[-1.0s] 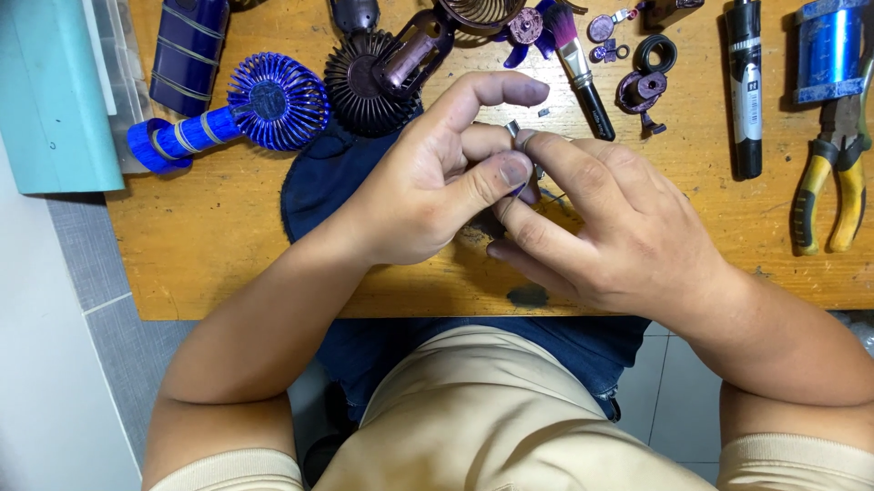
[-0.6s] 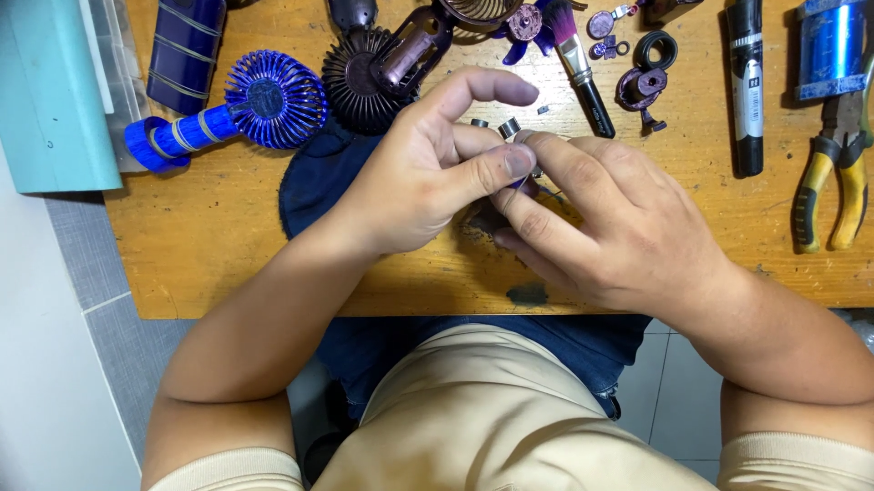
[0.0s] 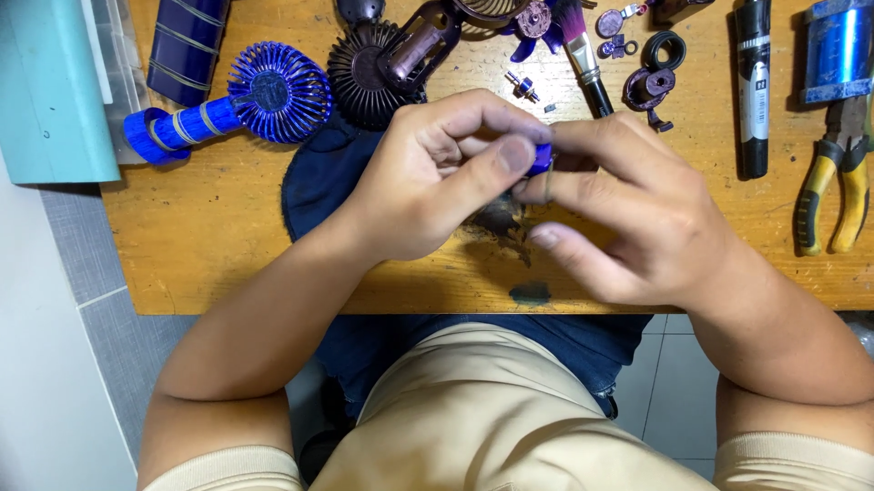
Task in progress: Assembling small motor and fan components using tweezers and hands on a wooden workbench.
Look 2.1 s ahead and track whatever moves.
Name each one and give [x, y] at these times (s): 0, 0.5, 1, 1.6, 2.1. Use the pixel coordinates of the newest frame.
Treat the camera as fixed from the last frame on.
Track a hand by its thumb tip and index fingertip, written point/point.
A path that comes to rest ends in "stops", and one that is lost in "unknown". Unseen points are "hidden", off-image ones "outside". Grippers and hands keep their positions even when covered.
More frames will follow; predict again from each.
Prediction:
small blue motor housing: [538, 158] [537, 165] [519, 156] [515, 152] [515, 143]
left hand: [524, 151]/[544, 142] [530, 174]/[557, 144] [542, 172]/[543, 148] [547, 168]/[536, 147] [529, 165]/[541, 132]
right hand: [540, 233]/[526, 187] [569, 233]/[541, 190] [727, 258]/[532, 175] [755, 259]/[541, 166] [762, 233]/[541, 153]

